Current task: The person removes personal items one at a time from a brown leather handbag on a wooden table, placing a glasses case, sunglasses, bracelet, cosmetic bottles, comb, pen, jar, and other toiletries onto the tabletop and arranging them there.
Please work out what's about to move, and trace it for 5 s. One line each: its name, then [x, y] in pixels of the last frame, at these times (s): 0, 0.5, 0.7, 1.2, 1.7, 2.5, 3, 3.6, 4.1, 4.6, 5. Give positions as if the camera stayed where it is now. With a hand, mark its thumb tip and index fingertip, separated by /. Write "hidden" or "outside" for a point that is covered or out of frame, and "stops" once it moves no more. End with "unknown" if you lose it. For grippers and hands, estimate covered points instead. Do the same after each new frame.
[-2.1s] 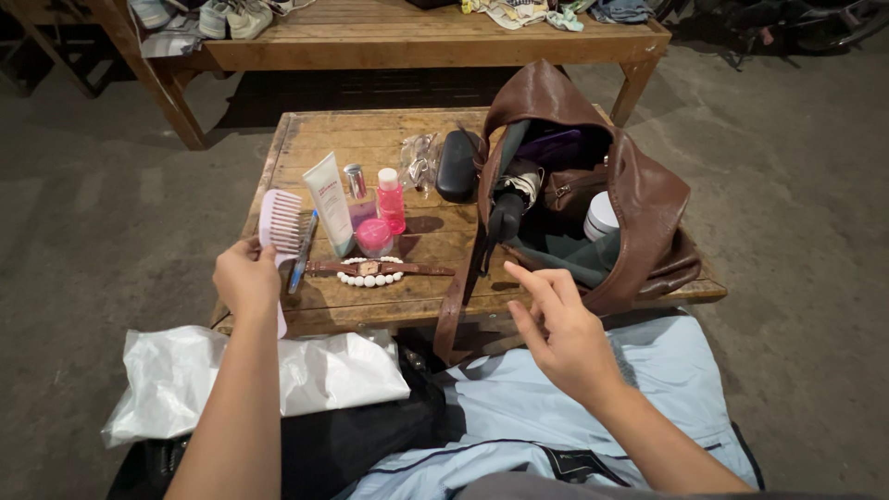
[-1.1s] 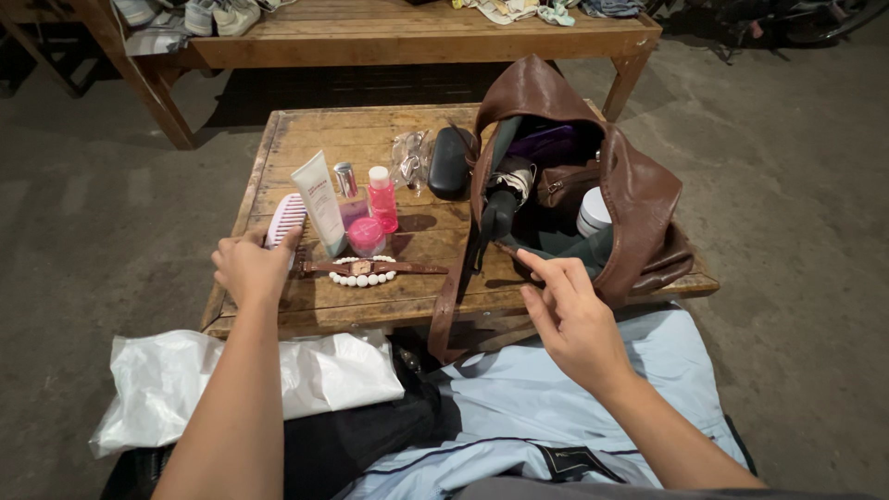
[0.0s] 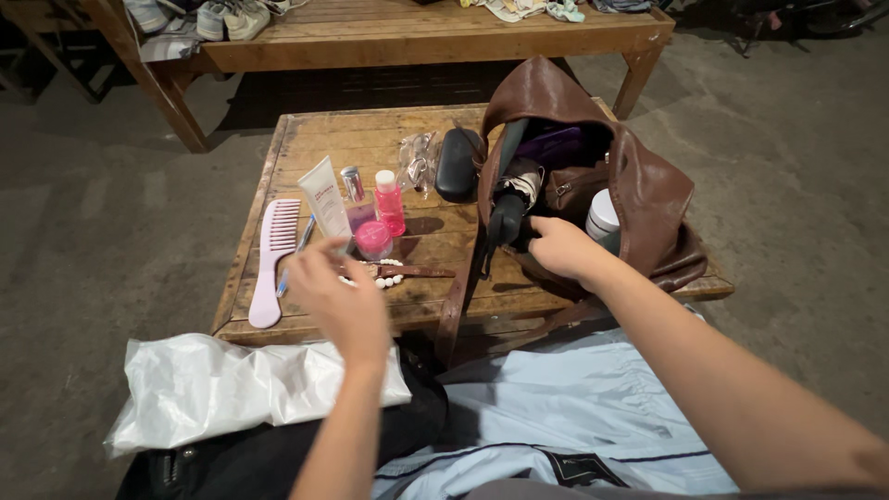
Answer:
folded umbrella with black handle: [515, 199] [513, 191] [516, 191] [518, 192] [534, 199] [529, 149] [523, 126] [522, 134] [519, 134] [518, 131] [515, 150]
red strawberry keychain: hidden hidden hidden hidden hidden hidden hidden hidden hidden [536, 188] [565, 208]
left hand: [352, 265]/[343, 251] [523, 233]/[482, 194] [525, 222]/[487, 185] [529, 221]/[500, 187] [555, 230]/[516, 187] [506, 178]/[506, 140] [515, 141]/[502, 123] [505, 153]/[500, 133] [508, 148]/[497, 135] [509, 146]/[494, 132] [494, 178]/[484, 150]
right hand: [535, 246]/[518, 236] [515, 223]/[508, 221] [523, 217]/[530, 202] [536, 232]/[519, 170] [535, 218]/[523, 177] [514, 216]/[528, 198] [536, 199]/[514, 198] [506, 213]/[497, 193] [514, 221]/[499, 221] [528, 209]/[528, 217] [578, 212]/[569, 195]

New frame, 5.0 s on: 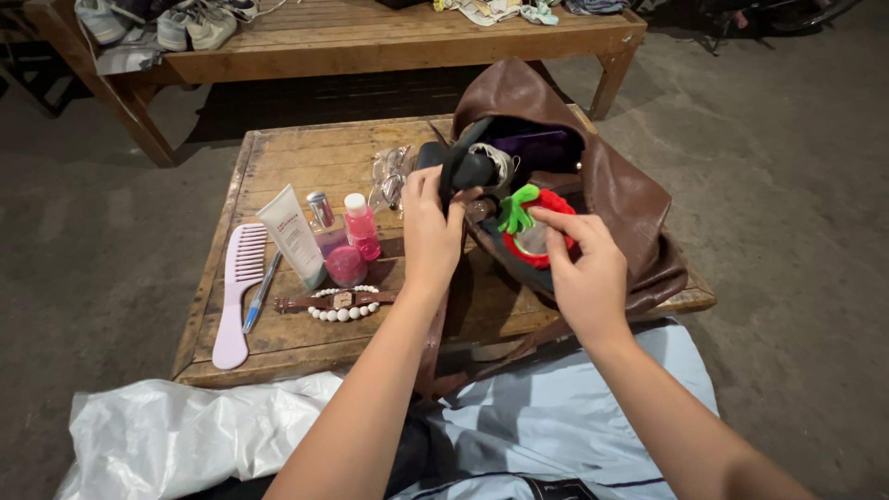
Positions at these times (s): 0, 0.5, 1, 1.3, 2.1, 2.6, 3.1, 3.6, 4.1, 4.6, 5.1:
folded umbrella with black handle: [482, 167] [482, 199] [478, 224] stops
red strawberry keychain: [536, 226] [520, 255] [494, 269] [381, 275] [391, 284] stops
white-lidded jar: [573, 229] [573, 229] [573, 229] [573, 229] [573, 229] [573, 229] [573, 229] [578, 245] [581, 268] [362, 273] [167, 296]
left hand: [461, 196]/[449, 168] [476, 231]/[452, 196] [469, 289]/[469, 251] [372, 286]/[381, 288] [387, 301]/[370, 302] [419, 290]/[394, 275] [544, 275]/[533, 281] [588, 261]/[543, 238] [581, 289]/[555, 248] [420, 266]/[328, 231] [228, 280]/[127, 290]
right hand: [549, 232]/[539, 214] [532, 247]/[538, 234] [514, 246]/[504, 264] [502, 250]/[473, 272] [508, 260]/[480, 273] [538, 258]/[516, 271] [569, 283]/[573, 280] [597, 267]/[603, 245] [606, 253]/[603, 230] [528, 260]/[529, 236] [481, 272]/[479, 247]

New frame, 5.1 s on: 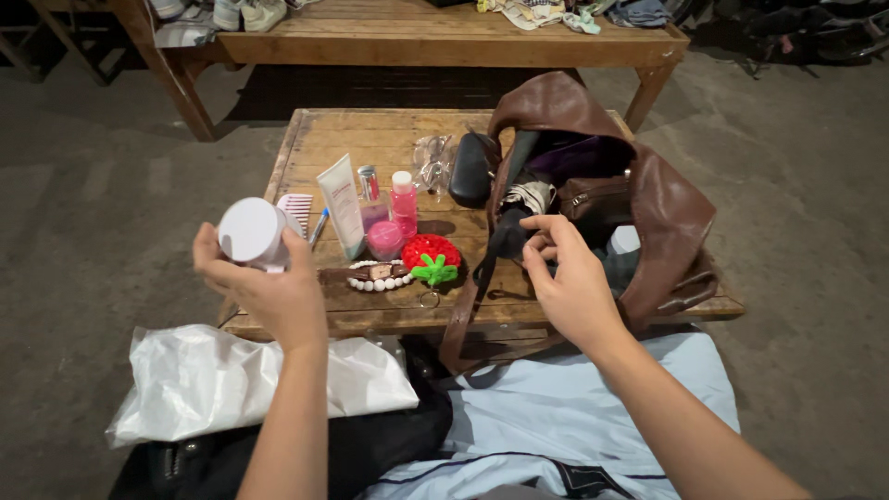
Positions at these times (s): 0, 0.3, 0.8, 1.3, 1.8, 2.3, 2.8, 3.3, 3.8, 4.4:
white-lidded jar: [254, 233] [263, 206] [321, 177] [351, 171] [363, 177] stops
left hand: [291, 233]/[205, 230] [294, 210]/[202, 202] [295, 166]/[282, 158] [340, 167]/[316, 147] [329, 164]/[329, 157] [269, 175]/[269, 161] [507, 195]/[518, 179] [587, 292]/[579, 267] [547, 290]/[568, 273] [572, 291]/[567, 279]
right hand: [528, 250]/[528, 227] [527, 251]/[528, 227] [540, 254]/[541, 230] [548, 254]/[549, 231] [553, 255]/[553, 233] [581, 234]/[579, 217] [611, 257]/[613, 242] [603, 261]/[625, 235] [624, 244]/[624, 221] [618, 242]/[618, 212]

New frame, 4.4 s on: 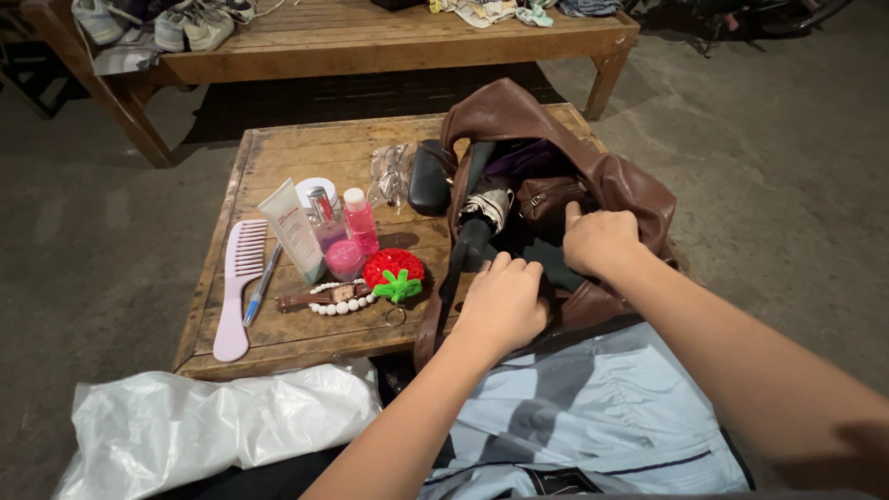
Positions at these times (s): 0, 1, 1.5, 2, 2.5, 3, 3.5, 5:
red and gray lip tint box: hidden hidden hidden hidden hidden [620, 238] [575, 239] [381, 207]
left hand: [536, 297]/[531, 285] [588, 239]/[594, 202] [594, 245]/[597, 201] [588, 251]/[591, 207] [581, 268]/[569, 229] [581, 274]/[571, 239] [578, 270]/[575, 229] [386, 198]/[345, 163]
right hand: [580, 240]/[578, 209] [653, 251]/[657, 249] [621, 263]/[629, 230] [625, 251]/[621, 224] [616, 256]/[628, 241] [608, 249]/[620, 234] [562, 249]/[575, 228] [493, 299]/[490, 259]

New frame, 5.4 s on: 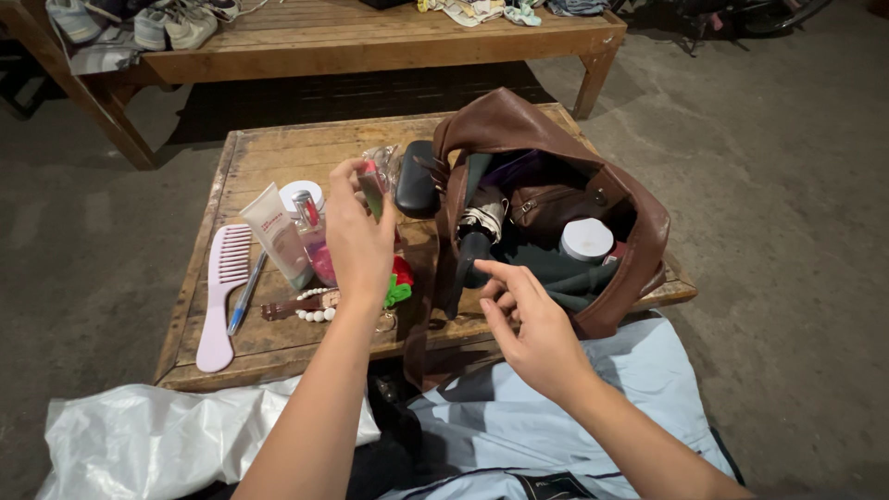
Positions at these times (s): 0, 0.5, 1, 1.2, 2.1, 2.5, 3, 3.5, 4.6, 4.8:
brown leather handbag: [553, 217] [553, 217] [553, 217] [553, 217] [553, 217] [547, 217] [546, 215] [575, 211] [597, 215] [591, 215]
red and gray lip tint box: [372, 193] [374, 197] [375, 198] [375, 197] [377, 207] stops
left hand: [388, 196]/[361, 165] [388, 210]/[365, 176] [392, 210]/[363, 178] [390, 210]/[364, 174] [427, 199]/[394, 160] [486, 209]/[450, 189] [511, 226]/[468, 179] [541, 217]/[492, 171] [605, 271]/[603, 254] [603, 276]/[604, 249]
right hand: [487, 308]/[479, 269] [506, 286]/[501, 251] [526, 273]/[522, 239] [527, 274]/[522, 241] [538, 271]/[532, 240] [601, 245]/[607, 206] [633, 264]/[632, 196] [666, 260]/[666, 192] [633, 256]/[626, 244] [642, 263]/[629, 251]

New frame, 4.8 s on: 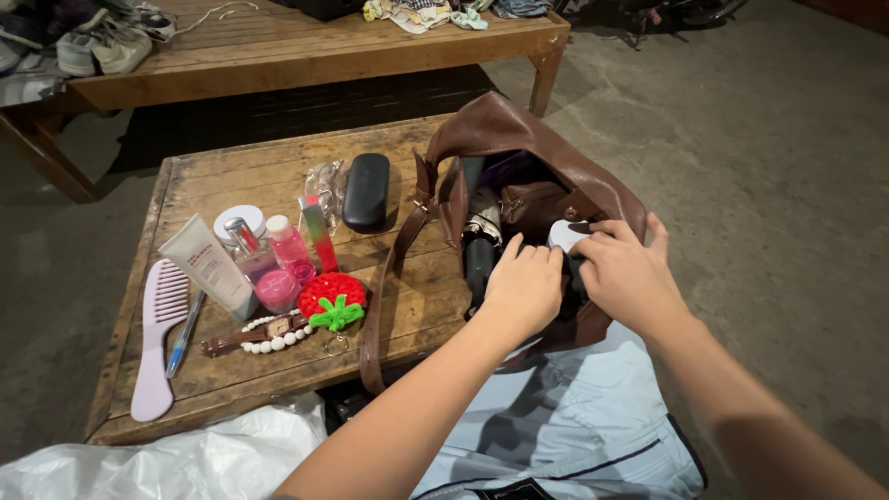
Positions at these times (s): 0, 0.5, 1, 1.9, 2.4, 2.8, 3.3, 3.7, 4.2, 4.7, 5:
pink and gray lip tint box: hidden hidden hidden hidden hidden hidden [521, 236] [452, 243] [411, 257] [337, 216] [342, 210]
left hand: [555, 278]/[555, 251] [543, 290]/[547, 288] [555, 264]/[585, 243] [570, 255]/[579, 223] [565, 253]/[578, 223] [560, 254]/[575, 226] [540, 252]/[534, 226] [445, 240]/[432, 219] [413, 263]/[384, 237] [341, 218]/[319, 182] [351, 201]/[334, 176]
right hand: [590, 263]/[578, 252] [609, 243]/[608, 229] [616, 254]/[616, 253] [603, 270]/[605, 249] [607, 255]/[604, 238] [581, 251]/[591, 225] [517, 245]/[516, 222] [470, 266]/[481, 230] [449, 300]/[443, 267] [444, 301]/[436, 280] [444, 300]/[437, 274]

